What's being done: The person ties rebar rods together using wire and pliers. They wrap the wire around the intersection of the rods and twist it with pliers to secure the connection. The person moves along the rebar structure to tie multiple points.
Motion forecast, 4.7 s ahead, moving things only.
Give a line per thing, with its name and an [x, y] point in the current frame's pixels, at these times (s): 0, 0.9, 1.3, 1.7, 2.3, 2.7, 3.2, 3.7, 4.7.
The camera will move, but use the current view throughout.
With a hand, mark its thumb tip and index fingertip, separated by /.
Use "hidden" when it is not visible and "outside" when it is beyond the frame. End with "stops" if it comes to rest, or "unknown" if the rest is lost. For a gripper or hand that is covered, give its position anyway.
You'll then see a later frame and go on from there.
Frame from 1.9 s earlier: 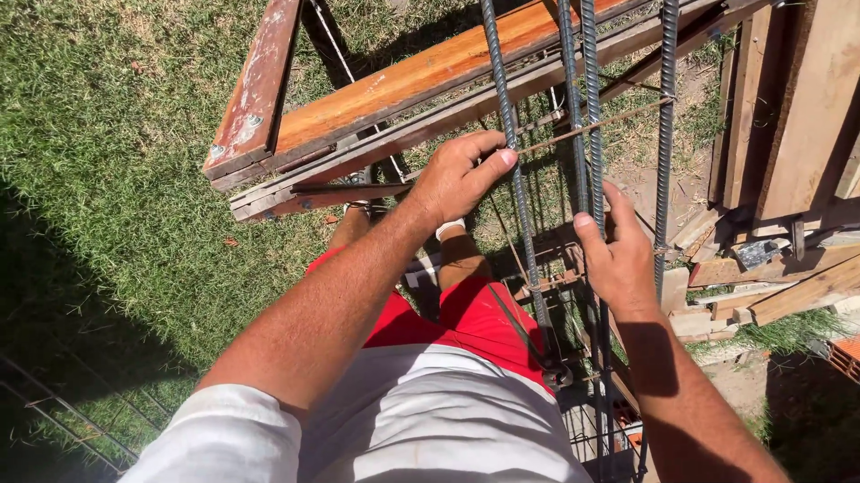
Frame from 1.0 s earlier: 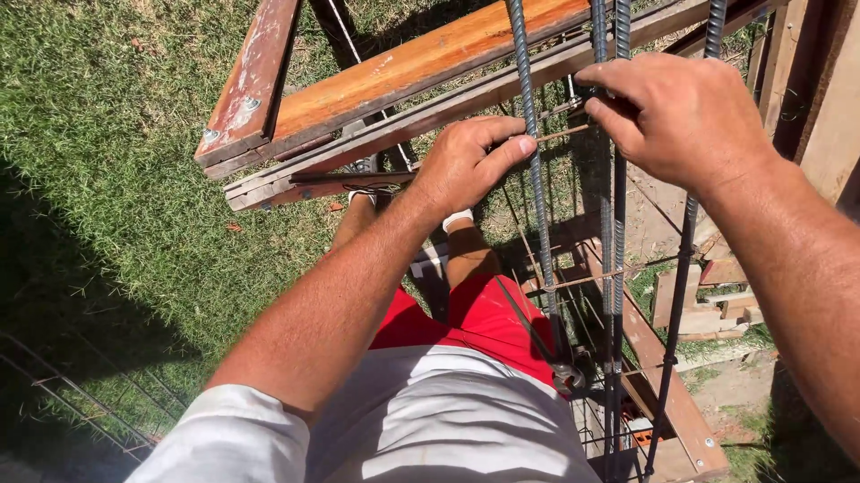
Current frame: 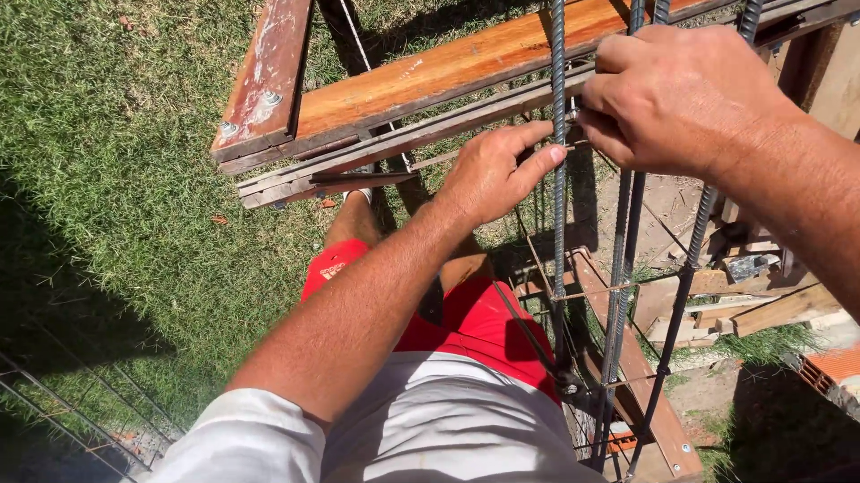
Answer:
coil of thin tie wire: hidden hidden [571, 184] [555, 158] [452, 244] [462, 252] [471, 252] [477, 257] [483, 260]
right hand: [588, 113]/[625, 109] [672, 119]/[717, 180] [534, 233]/[515, 259] [514, 184]/[506, 194] [598, 155]/[589, 136] [611, 147]/[602, 133] [572, 161]/[562, 143] [616, 154]/[598, 162] [623, 151]/[624, 129]

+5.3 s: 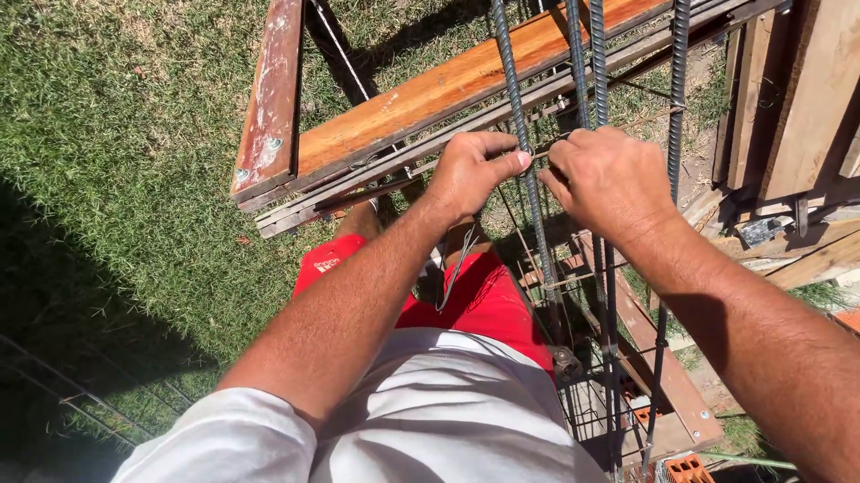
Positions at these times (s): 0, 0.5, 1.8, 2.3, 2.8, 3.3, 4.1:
coil of thin tie wire: [457, 266] [454, 268] [537, 160] [533, 159] [450, 274] [501, 251] [491, 210]
left hand: [529, 158]/[520, 142] [532, 159]/[521, 143] [527, 165]/[507, 155] [527, 159]/[507, 154] [510, 170]/[500, 162] [496, 180]/[478, 179] [503, 222]/[512, 229]
right hand: [544, 170]/[565, 168] [556, 167]/[571, 163] [554, 143]/[549, 169] [550, 143]/[546, 167] [533, 146]/[516, 161] [506, 149]/[494, 154] [502, 129]/[483, 112]

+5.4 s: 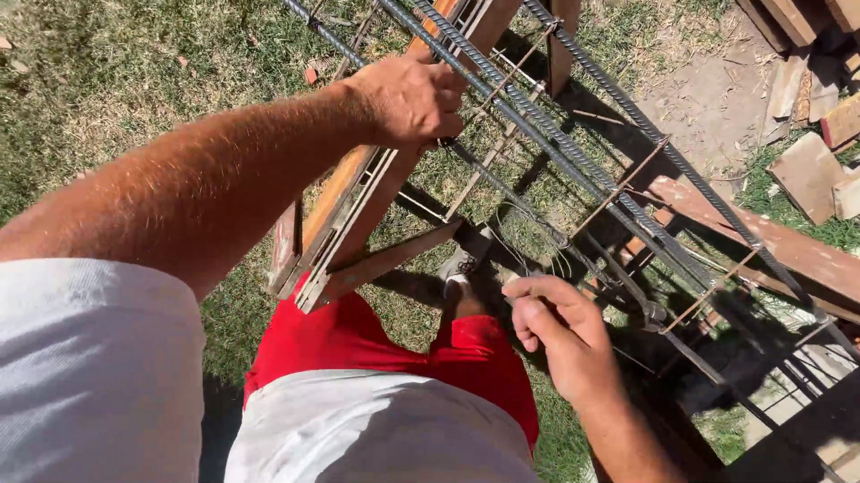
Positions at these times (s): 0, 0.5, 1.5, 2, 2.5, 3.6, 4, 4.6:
coil of thin tie wire: [531, 241] [550, 251] [535, 232] [551, 282] hidden [558, 244] stops
long-handled steel pliers: [626, 284] [626, 284] [621, 308] [600, 337] [539, 420] [399, 222] [403, 205] [413, 190]
left hand: [426, 133]/[429, 120] [447, 129]/[436, 126] [431, 71]/[425, 76] [458, 165]/[497, 146] [448, 135]/[457, 136] [442, 138]/[468, 150] [440, 147]/[477, 152] [433, 167]/[475, 154]
right hand: [524, 301]/[505, 290] [526, 328]/[521, 317] [612, 309]/[632, 322] unknown

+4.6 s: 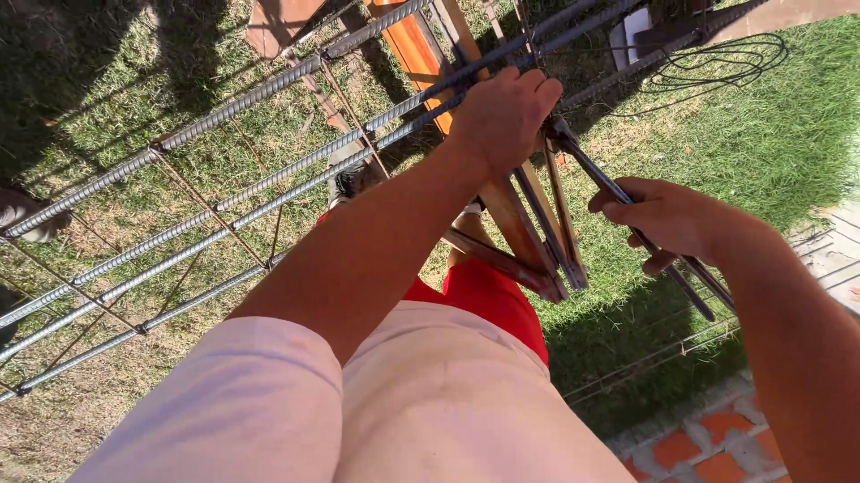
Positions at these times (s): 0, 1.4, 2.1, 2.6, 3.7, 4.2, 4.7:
coil of thin tie wire: [715, 64] [741, 173] stops
long-handled steel pliers: [634, 215] [630, 197] [629, 202] [607, 214] [606, 212] [590, 216] [609, 221]
left hand: [538, 135]/[553, 89] [750, 307]/[800, 301] [770, 307]/[777, 311] [694, 359]/[709, 342] [741, 380]/[702, 353] [633, 401]/[625, 383] [706, 350]/[726, 351]
right hand: [606, 208]/[591, 215] [605, 191]/[615, 218] [598, 195]/[601, 220] [579, 195]/[578, 217] [556, 187]/[558, 204] [549, 192]/[554, 198] [562, 187]/[546, 190]

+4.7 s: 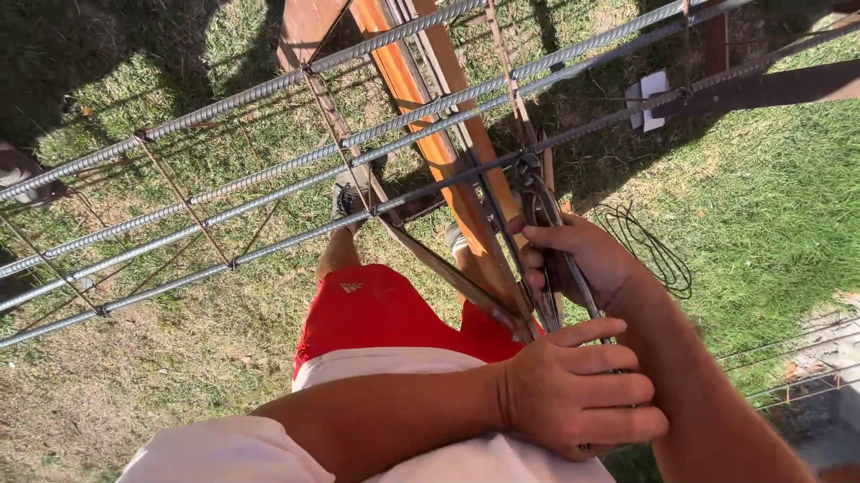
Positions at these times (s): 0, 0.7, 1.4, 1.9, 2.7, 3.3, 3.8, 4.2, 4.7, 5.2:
coil of thin tie wire: [648, 251] [648, 251] [648, 251] [809, 390] outside outside outside outside outside outside
long-handled steel pliers: [562, 268] [545, 261] [534, 268] [570, 293] outside outside outside outside outside outside
left hand: [634, 417]/[660, 422] [597, 468]/[598, 440] [526, 435]/[521, 419] [478, 260]/[474, 222] outside/[847, 381] outside [691, 445]/[684, 460] outside outside outside
right hand: [526, 231]/[512, 231] [517, 243]/[523, 255] [509, 247]/[507, 237] [538, 220]/[516, 243] outside outside/[743, 475] outside outside outside outside

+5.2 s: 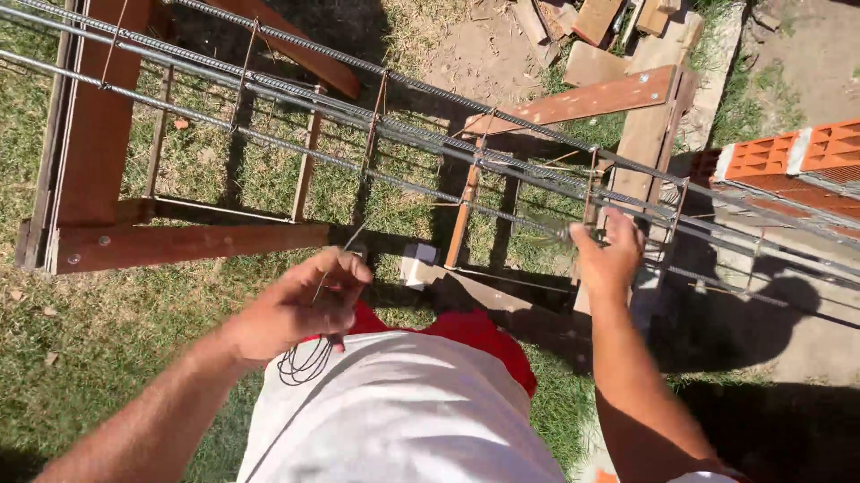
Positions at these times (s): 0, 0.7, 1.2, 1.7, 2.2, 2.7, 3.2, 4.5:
coil of thin tie wire: [306, 354] [440, 254] [294, 213] [264, 372] [388, 303] [388, 350] [337, 298] [339, 181]
long-handled steel pliers: [544, 228] [534, 227] [527, 226] stops
left hand: [358, 315]/[364, 289] [458, 315]/[452, 256] [270, 242]/[302, 207] [192, 442]/[271, 397] [360, 321]/[359, 320] [341, 353]/[368, 342] [328, 309]/[336, 300] [385, 171]/[369, 157]
right hand: [576, 229]/[606, 217] [505, 286]/[517, 279] [484, 301]/[491, 309] [461, 312]/[453, 305] [392, 296]/[392, 299] [404, 302]/[403, 317] [398, 166]/[395, 157] [389, 162]/[392, 163]

